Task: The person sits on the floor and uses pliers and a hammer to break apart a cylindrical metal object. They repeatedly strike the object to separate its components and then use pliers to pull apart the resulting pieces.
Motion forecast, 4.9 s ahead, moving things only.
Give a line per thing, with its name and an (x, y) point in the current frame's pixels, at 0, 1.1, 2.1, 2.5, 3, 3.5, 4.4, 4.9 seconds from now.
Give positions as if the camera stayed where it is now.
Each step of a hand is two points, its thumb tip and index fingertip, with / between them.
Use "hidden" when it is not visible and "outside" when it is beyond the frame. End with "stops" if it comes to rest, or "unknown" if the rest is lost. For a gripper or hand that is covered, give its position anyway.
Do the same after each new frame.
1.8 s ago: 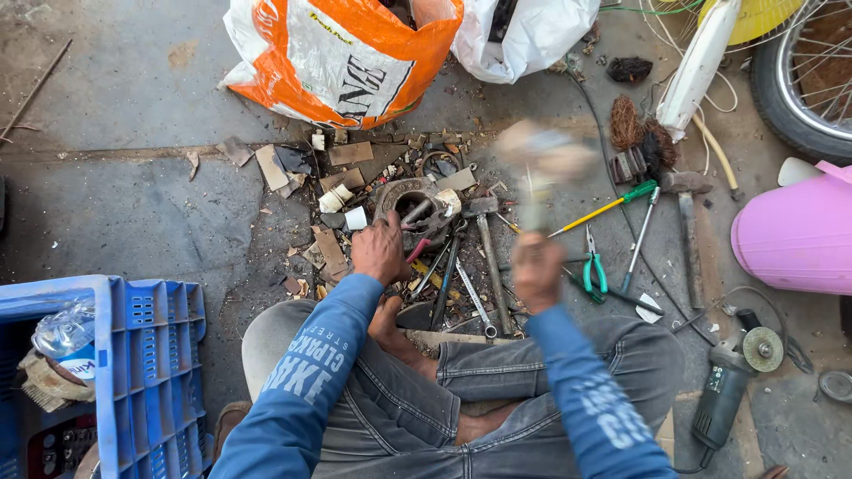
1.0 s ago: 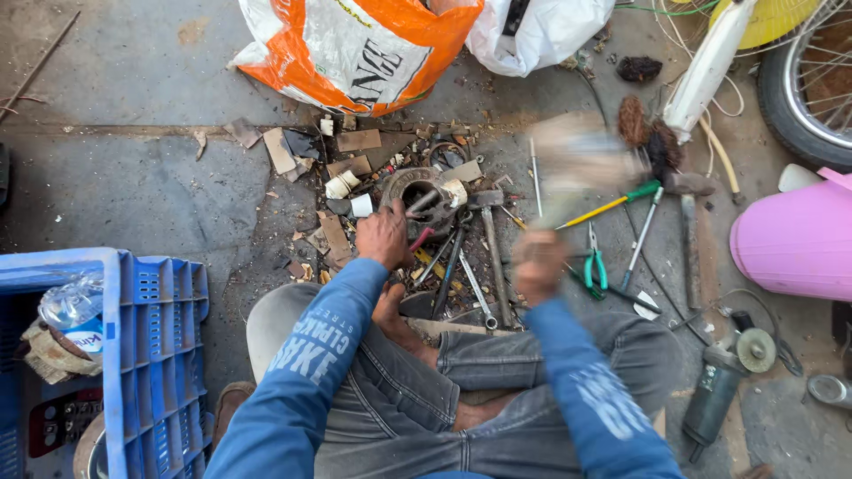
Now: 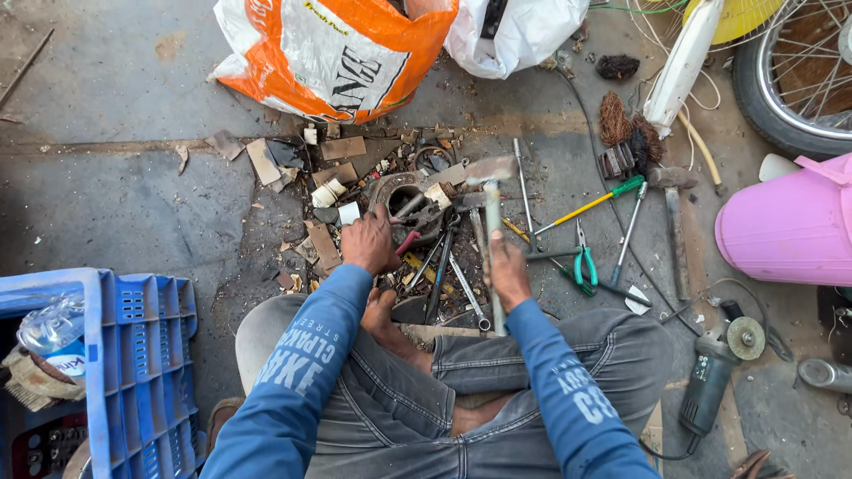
large hammer with metal pipe handle: (494, 220) (475, 238) (484, 255) (490, 261) (492, 276) stops
pink-handled pliers: (413, 236) (407, 234) (394, 205) (375, 181) (383, 184) (422, 207) (436, 232) (436, 239)
cylindrical metal and white plastic fitting: (438, 194) (437, 198) (429, 155) (429, 155) (427, 153) (477, 168) (484, 208) (474, 212)
left hand: (394, 264)/(377, 219) (389, 241)/(378, 203) (385, 229)/(368, 194) (383, 218)/(383, 197) (401, 211)/(388, 189) (429, 231)/(419, 212) (425, 268)/(425, 243) (428, 276)/(433, 244)
right hand: (496, 231)/(485, 256) (478, 240)/(466, 262) (470, 265)/(475, 281) (474, 216)/(490, 207) (444, 158)/(415, 132) (484, 174)/(479, 166) (488, 216)/(494, 204) (480, 219)/(486, 209)

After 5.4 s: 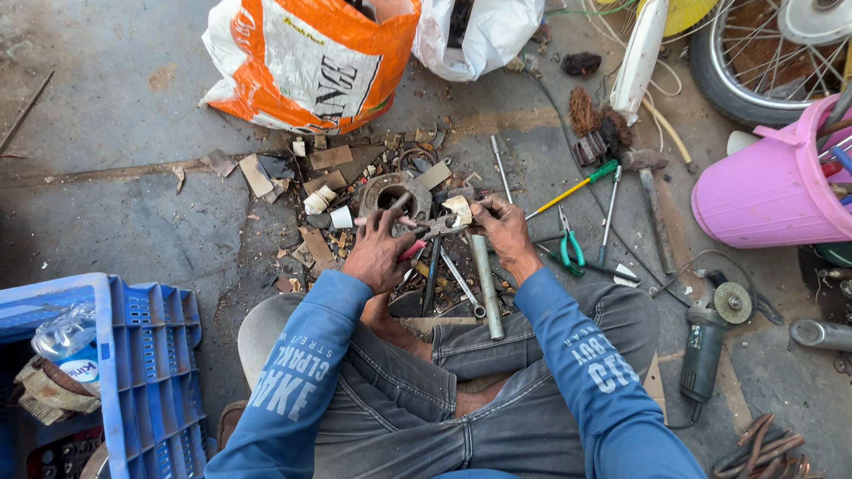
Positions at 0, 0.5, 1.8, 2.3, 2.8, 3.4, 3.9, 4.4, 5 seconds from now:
large hammer with metal pipe handle: (482, 262) (482, 262) (539, 166) (497, 210) (434, 239) (461, 222) (480, 207) (498, 168) (518, 171)
pink-handled pliers: (423, 234) (415, 232) (397, 247) (399, 247) hidden hidden (396, 249) stops
cylindrical metal and white plastic fitting: (457, 210) (446, 210) (420, 216) stops
left hand: (408, 267)/(415, 241) (403, 251)/(404, 234) (382, 252)/(372, 229) (398, 255)/(369, 232) (387, 241)/(368, 224) (384, 236)/(372, 219) (396, 252)/(370, 229) (391, 242)/(372, 225) (397, 243)/(372, 224)
right hand: (469, 203)/(468, 208) (457, 199)/(456, 204) (534, 232)/(529, 237) (509, 256)/(503, 273) (456, 266)/(462, 267) (480, 239)/(489, 235) (493, 229)/(496, 246) (517, 213)/(512, 227) (537, 208)/(532, 238)

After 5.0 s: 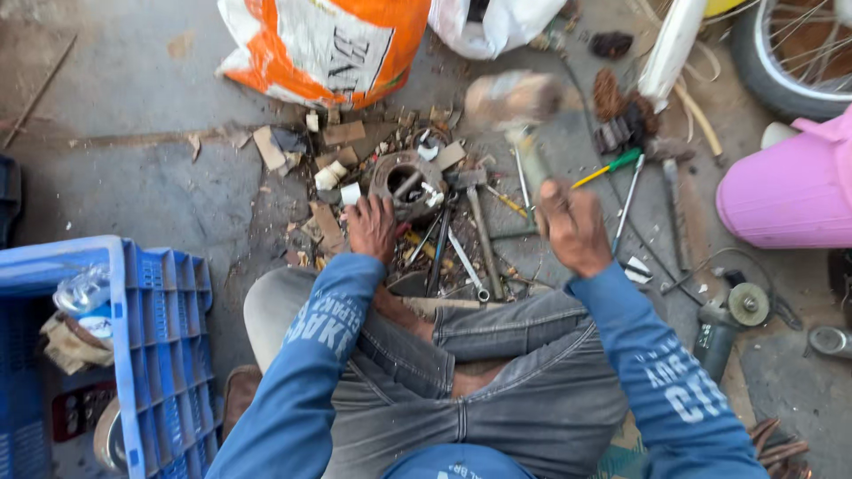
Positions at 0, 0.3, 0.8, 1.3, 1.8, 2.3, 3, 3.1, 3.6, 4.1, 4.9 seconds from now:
large hammer with metal pipe handle: (530, 157) (473, 209) (486, 198) (526, 153) (484, 183) (593, 201) (575, 209) stops
pink-handled pliers: (403, 224) (404, 224) (405, 225) (407, 226) (405, 225) (400, 209) (375, 205) (369, 208) (361, 215) (398, 217) (459, 256)
cylindrical metal and white plastic fitting: (433, 196) (432, 196) (432, 196) (434, 194) hidden hidden (640, 289) (640, 289) (629, 287) (693, 236) (516, 225)
left hand: (405, 223)/(381, 203) (411, 223)/(380, 201) (404, 225)/(381, 204) (394, 238)/(378, 208) (399, 225)/(380, 207) (395, 237)/(381, 212) (380, 229)/(371, 209) (377, 231)/(368, 216) (375, 237)/(374, 228) (405, 244)/(401, 226) (440, 280)/(455, 250)
right hand: (545, 197)/(539, 226) (485, 222)/(505, 229) (499, 217)/(497, 212) (534, 179)/(523, 175) (504, 196)/(505, 226) (589, 206)/(613, 214) (629, 289)/(644, 271) (642, 309)/(653, 297) (619, 294)/(642, 287) (681, 243)/(720, 215) (541, 216)/(521, 208)

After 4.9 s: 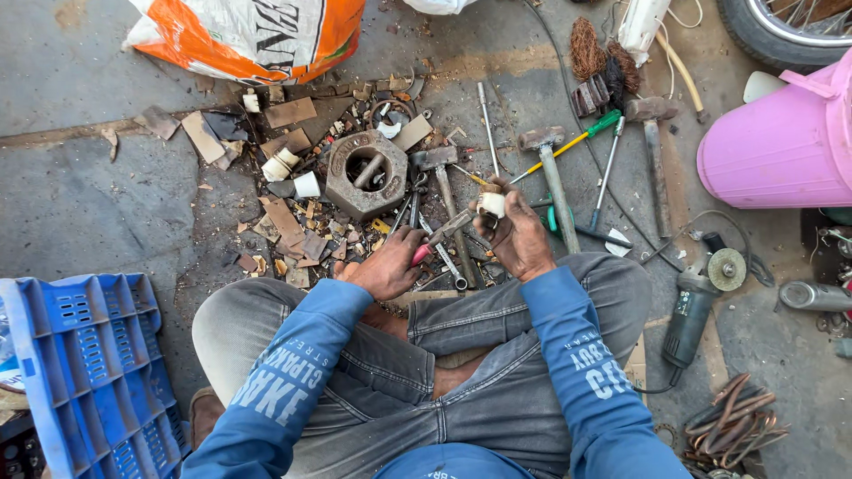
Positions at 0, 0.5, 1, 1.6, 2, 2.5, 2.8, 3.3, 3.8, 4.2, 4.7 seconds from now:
cylindrical metal and white plastic fitting: (490, 206) (488, 207) (473, 211) (473, 212) (473, 212) (475, 230) (475, 230) (484, 232) (481, 220) (481, 212) (471, 211)
left hand: (413, 271)/(426, 237) (411, 265)/(419, 229) (410, 257)/(402, 223) (415, 241)/(395, 224) (412, 246)/(394, 226) (418, 256)/(396, 239) (412, 260)/(396, 241) (405, 272)/(402, 246) (410, 258)/(411, 230) (408, 283)/(427, 246) (429, 283)/(428, 259)
right hand: (517, 196)/(494, 187) (512, 196)/(482, 205) (476, 210)/(471, 209) (463, 223)/(477, 189) (465, 220)/(468, 196) (450, 242)/(473, 212) (460, 232)/(472, 218) (476, 241)/(474, 223) (478, 239)/(480, 193) (477, 226)/(490, 189) (465, 234)/(475, 192)

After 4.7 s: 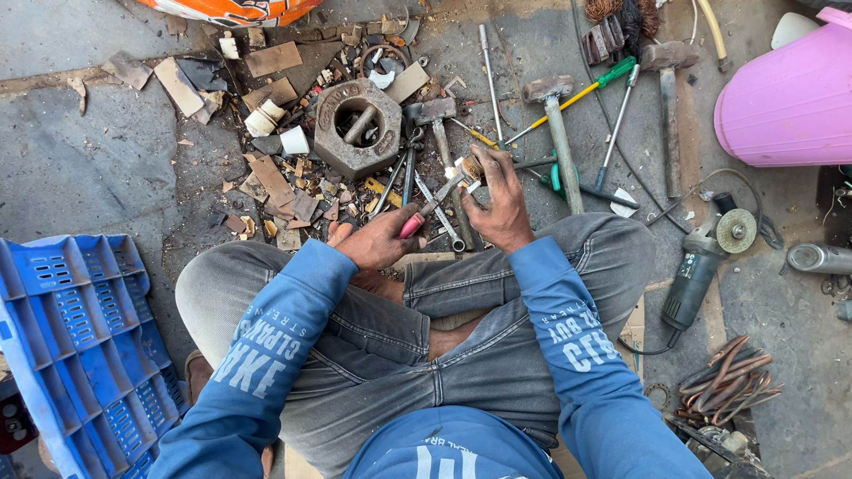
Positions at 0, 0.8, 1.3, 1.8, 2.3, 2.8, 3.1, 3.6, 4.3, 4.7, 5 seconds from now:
pink-handled pliers: (425, 213) (369, 175) (362, 149) (331, 151) (359, 152) (389, 178) (385, 173) (396, 176) (337, 161) (333, 172) (341, 176)
cylindrical metal and white plastic fitting: (470, 168) (390, 132) (376, 96) (313, 83) (363, 85) (418, 100) (428, 96) (424, 110) (364, 118) (360, 131) (367, 141)
small hammer with slim handle: (442, 146) (442, 146) (442, 146) (442, 146) (442, 146) (442, 146) (442, 146) (442, 146) (442, 146) (451, 162) (460, 149)
broken white plastic fragment: hidden hidden (410, 136) (412, 133) (393, 48) outside stops
left hand: (424, 244)/(424, 219) (361, 184)/(343, 172) (362, 167)/(342, 156) (359, 171)/(349, 155) (380, 168)/(378, 168) (402, 195)/(418, 180) (400, 188)/(411, 172) (413, 199)/(405, 187) (337, 173)/(322, 178) (330, 179)/(326, 177) (356, 204)/(327, 199)
right hand: (463, 192)/(474, 146) (543, 144)/(574, 119) (535, 142)/(566, 136) (411, 124)/(416, 111) (412, 44)/(424, 40) (422, 80)/(415, 73) (445, 88)/(435, 90) (431, 109)/(431, 88) (460, 161)/(471, 147) (443, 172)/(443, 177) (450, 179)/(456, 180)

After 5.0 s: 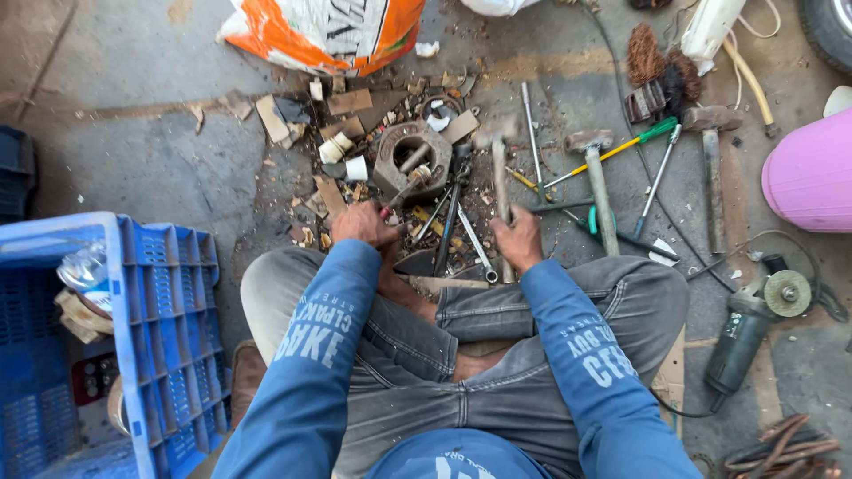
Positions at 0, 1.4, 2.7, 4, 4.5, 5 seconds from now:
pink-handled pliers: (393, 204) (378, 203) (376, 205) (374, 194) (368, 195) (367, 191)
cylindrical metal and white plastic fitting: (419, 176) (410, 181) (410, 179) (398, 174) stops
small hammer with slim handle: (499, 173) (479, 182) (547, 227) (519, 229) (518, 223) (560, 206)
left hand: (402, 229)/(378, 223) (359, 207)/(353, 213) (361, 219)/(365, 212) (376, 230)/(343, 202) (360, 214)/(347, 214) (353, 207)/(351, 204)
right hand: (491, 213)/(496, 215) (456, 236)/(463, 198) (461, 242)/(481, 204) (459, 247)/(471, 215) (463, 245)/(473, 211) (469, 214)/(480, 176)

